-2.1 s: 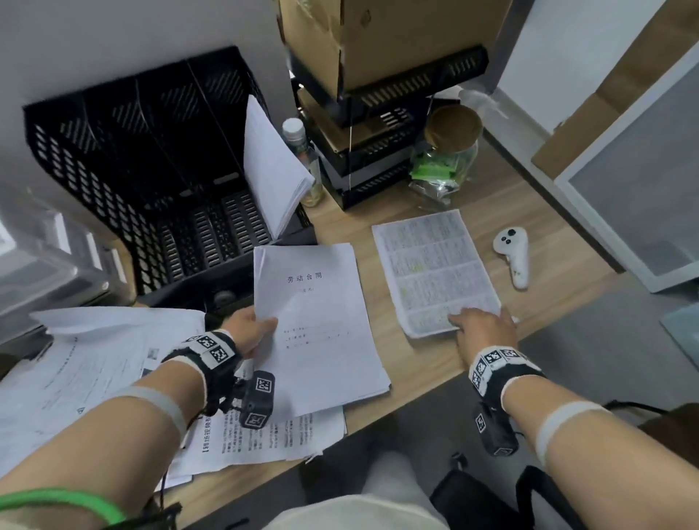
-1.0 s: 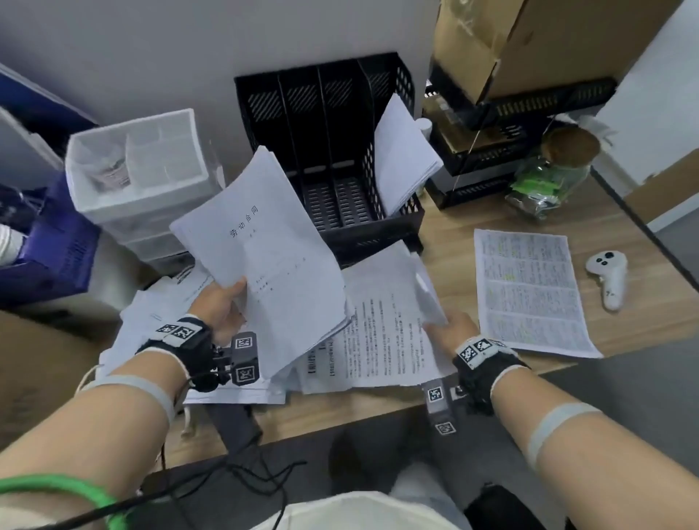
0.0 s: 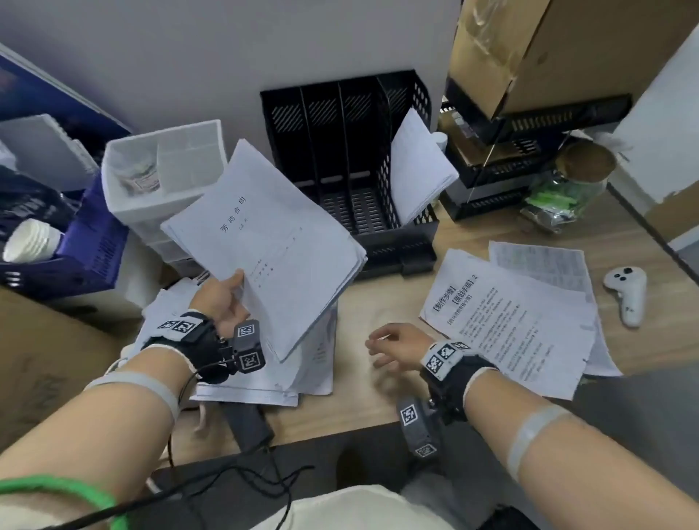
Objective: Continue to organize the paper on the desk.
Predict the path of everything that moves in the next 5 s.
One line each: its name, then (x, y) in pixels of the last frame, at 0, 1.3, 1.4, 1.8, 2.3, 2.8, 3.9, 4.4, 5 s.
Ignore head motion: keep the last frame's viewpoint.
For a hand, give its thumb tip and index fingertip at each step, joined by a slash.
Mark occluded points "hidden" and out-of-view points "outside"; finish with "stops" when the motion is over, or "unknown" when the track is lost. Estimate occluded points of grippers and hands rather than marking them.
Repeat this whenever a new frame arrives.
contract paper stack with title page: (265, 247) (252, 270) (251, 271) (306, 294) (342, 325) (347, 335) (381, 312) (388, 339) (396, 305)
worksheets with small pictures: (175, 306) (460, 320) (462, 322) (434, 325) stops
sheets with dense text columns: (311, 355) (311, 355) (311, 355) (311, 355) (311, 355) (242, 338) (243, 340) (270, 337) (264, 346)
right hand: (366, 342)/(370, 341) (530, 322)/(559, 315) (526, 328)/(572, 316) (335, 291)/(344, 267) (376, 312)/(374, 314) (380, 323)/(378, 324) (405, 313)/(413, 307) (421, 336)/(425, 341) (413, 307)/(424, 305)

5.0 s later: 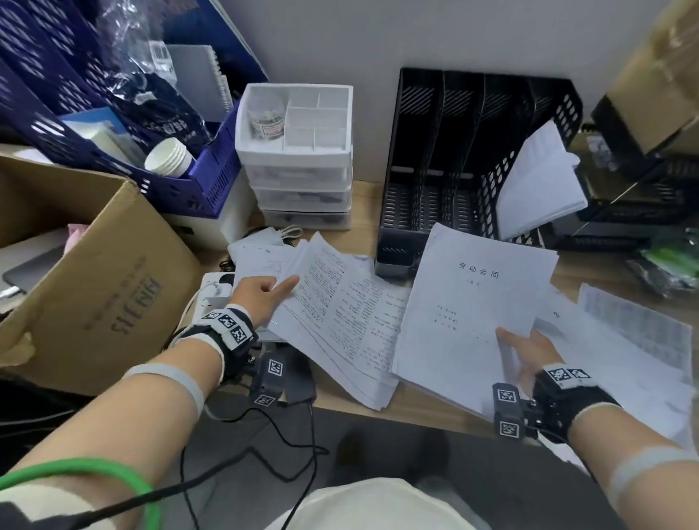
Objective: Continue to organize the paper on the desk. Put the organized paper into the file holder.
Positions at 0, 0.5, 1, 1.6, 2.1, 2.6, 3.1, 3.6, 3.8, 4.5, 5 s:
contract paper stack with title page: (472, 317) (438, 308) (408, 217) (389, 201) (414, 252) (429, 281) (429, 194) (452, 129) (448, 118) (405, 157) (418, 171)
sheets with dense text columns: (344, 315) (336, 308) (368, 347) stops
thin white contract booklet: (300, 322) (294, 303) (248, 215) (295, 194) hidden hidden hidden hidden hidden hidden hidden
left hand: (296, 276)/(269, 297) (273, 307)/(281, 290) (198, 152)/(199, 134) (290, 91)/(300, 90) (369, 231)/(372, 218) (399, 270)/(392, 272) (383, 219)/(392, 224) (400, 242)/(403, 161) (406, 230)/(402, 154) (406, 196)/(399, 181) (312, 289)/(301, 272)
right hand: (492, 325)/(500, 326) (458, 312)/(462, 314) (430, 219)/(430, 216) (434, 176)/(437, 162) (455, 271)/(457, 252) (474, 280)/(469, 283) (431, 193)/(472, 175) (467, 111)/(469, 93) (462, 102)/(463, 89) (413, 163)/(404, 142) (414, 309)/(418, 298)

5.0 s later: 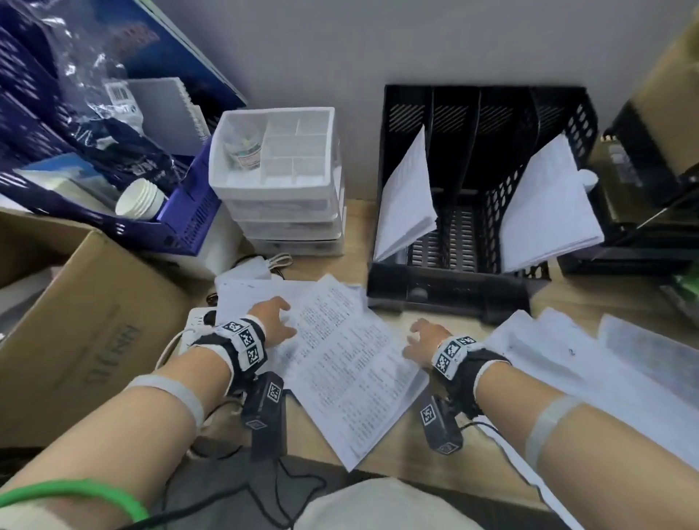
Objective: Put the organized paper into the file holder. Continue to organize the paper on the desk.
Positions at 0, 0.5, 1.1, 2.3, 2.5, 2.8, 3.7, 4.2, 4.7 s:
worksheets with small pictures: (595, 377) (595, 377) (595, 377) (595, 377) (595, 377) (595, 377) (595, 377) (588, 440) outside
sheets with dense text columns: (349, 369) (348, 388) (311, 288) (303, 336) (298, 329) (260, 330) (689, 400) (694, 517) outside
printed sheet with pink marks: (262, 301) (262, 301) (262, 301) (261, 366) (269, 366) (299, 249) hidden hidden hidden
left hand: (295, 330)/(285, 309) (283, 355)/(277, 333) (262, 309)/(272, 307) (245, 332)/(240, 349) (236, 337)/(245, 325) (213, 292)/(235, 278) (560, 359)/(575, 346) (526, 373)/(513, 347) (499, 368)/(503, 366)
right hand: (405, 352)/(412, 335) (415, 394)/(405, 378) (396, 320)/(381, 297) (365, 303)/(353, 306) (349, 304)/(345, 292) (293, 291)/(292, 206) outside outside outside

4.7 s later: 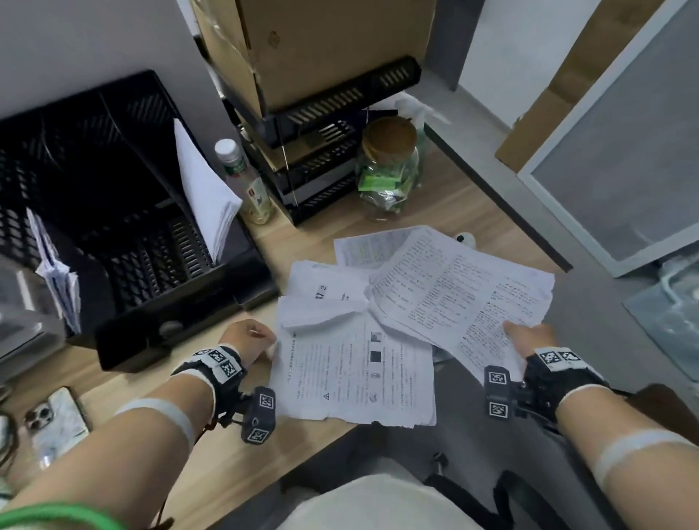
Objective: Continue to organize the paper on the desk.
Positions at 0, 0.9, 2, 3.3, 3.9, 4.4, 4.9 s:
sheet with yellow highlights: (369, 249) hidden (382, 199) (231, 348) (180, 346) (178, 352) (194, 361)
sheets with dense text columns: (459, 297) (352, 308) (308, 298) (148, 303) (108, 317) (140, 346) (157, 353)
left hand: (272, 342)/(270, 340) (299, 303)/(306, 294) (243, 301)/(248, 297) (5, 348)/(112, 338) (72, 398)/(56, 383) (81, 396)/(74, 371) (69, 394)/(83, 381)
right hand: (507, 327)/(516, 330) (412, 273)/(409, 268) (404, 175)/(403, 184) (289, 327)/(277, 316) (223, 359)/(220, 344) (203, 367)/(199, 348) (226, 335)/(206, 335)

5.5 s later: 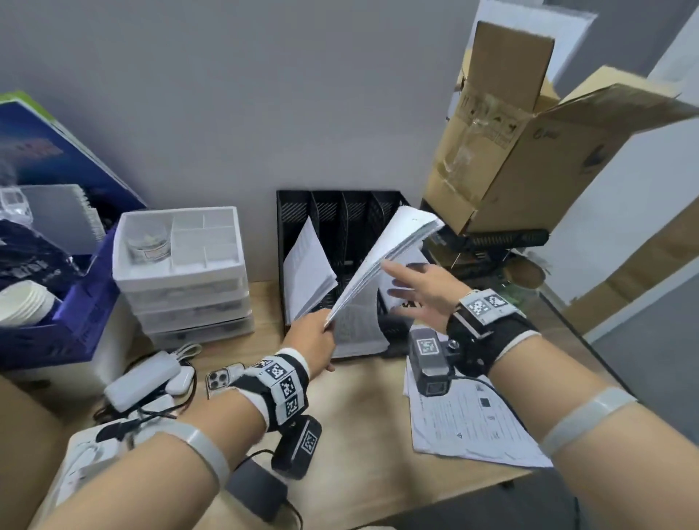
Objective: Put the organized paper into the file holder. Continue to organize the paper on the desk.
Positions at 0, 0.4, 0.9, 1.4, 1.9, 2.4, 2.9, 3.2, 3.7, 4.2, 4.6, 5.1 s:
printed sheets with bold heading: (448, 348) (448, 348) (448, 348) (448, 348) (448, 348) (448, 348) (448, 348) (471, 339) hidden hidden hidden hidden
worksheets with small pictures: (472, 415) (472, 415) (472, 415) (472, 415) (472, 415) (472, 415) (484, 401) (496, 388) (486, 388) (464, 401) (451, 413) (445, 418)
sheets with dense text columns: (377, 273) (394, 233) (364, 216) (342, 214) (336, 258) (340, 270) stops
left hand: (322, 327)/(335, 336) (347, 332)/(349, 275) (361, 314)/(339, 265) (346, 288)/(334, 284) (330, 307)/(325, 284) (392, 371)/(388, 374) (427, 412)/(416, 408) (437, 383)/(438, 379) (429, 374)/(424, 357) (401, 358)/(386, 342) (406, 402)/(382, 423) (411, 409)/(398, 400)
right hand: (380, 264)/(402, 267) (392, 233)/(396, 236) (368, 216)/(370, 216) (346, 228)/(346, 228) (344, 278)/(340, 272) (415, 360)/(408, 349) (534, 436)/(547, 436) (532, 413)/(537, 419) (533, 431)/(518, 421) (493, 401)/(493, 383) (488, 408)/(495, 393) (479, 423)/(485, 421)

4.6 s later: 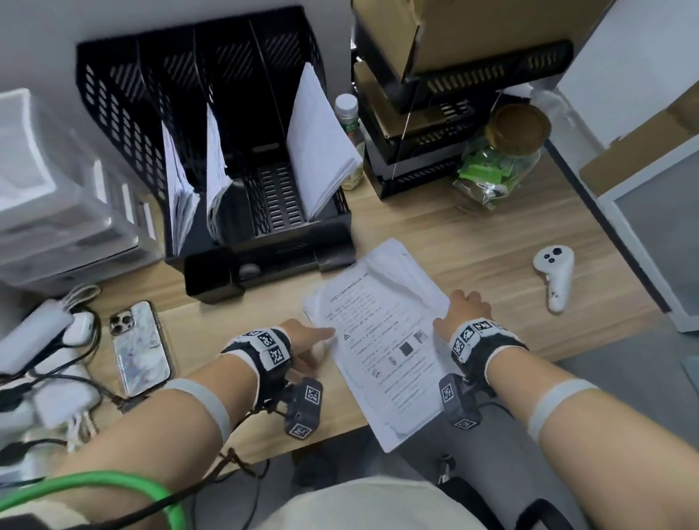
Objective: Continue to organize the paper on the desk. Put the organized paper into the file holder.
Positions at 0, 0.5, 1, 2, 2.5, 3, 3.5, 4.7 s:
worksheets with small pictures: (384, 341) (374, 350) (383, 320) (340, 296) (244, 178) (151, 108) (197, 174) (232, 91)
left hand: (335, 329)/(312, 350) (340, 336)/(332, 322) (353, 315)/(337, 297) (317, 293)/(321, 289) (230, 225)/(251, 194) (235, 280)/(200, 168) (229, 313)/(225, 208) (261, 198)/(228, 148)
right hand: (442, 322)/(456, 301) (424, 343)/(436, 337) (433, 329)/(433, 302) (385, 269)/(377, 285) (169, 194)/(248, 139) (190, 111)/(203, 105) (235, 165)/(254, 147) (231, 129)/(250, 139)

